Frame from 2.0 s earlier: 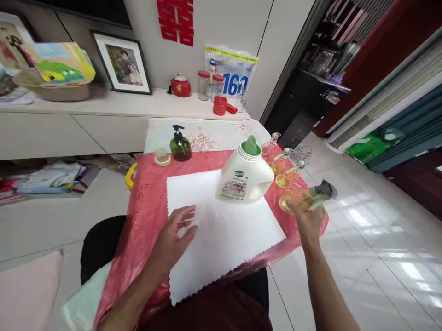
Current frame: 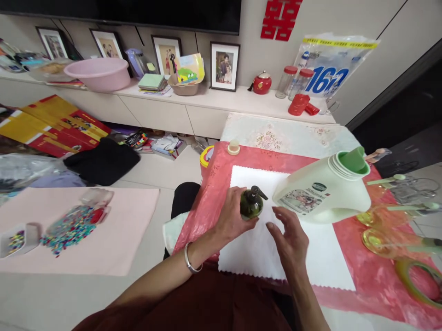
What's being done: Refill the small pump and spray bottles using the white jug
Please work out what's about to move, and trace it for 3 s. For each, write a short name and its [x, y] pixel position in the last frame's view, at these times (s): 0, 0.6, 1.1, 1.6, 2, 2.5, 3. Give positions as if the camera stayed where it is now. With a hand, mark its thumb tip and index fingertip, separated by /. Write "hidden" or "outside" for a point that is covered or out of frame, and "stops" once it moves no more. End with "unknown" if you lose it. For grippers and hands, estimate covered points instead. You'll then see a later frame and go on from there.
dark green round bottle: [250, 206] [247, 215] [246, 214] [246, 215] [246, 213] stops
black pump head with tube: [256, 195] [249, 206] [245, 205] [244, 209] [243, 209] [279, 155] [238, 185]
left hand: [256, 216]/[249, 190] [255, 224]/[250, 199] [255, 225]/[249, 198] [255, 226]/[248, 198] stops
right hand: [269, 223]/[275, 211] [251, 211]/[261, 192] [253, 211]/[254, 196] [254, 211]/[248, 203] [251, 212]/[248, 205] [278, 167]/[278, 150] [241, 185]/[241, 181]

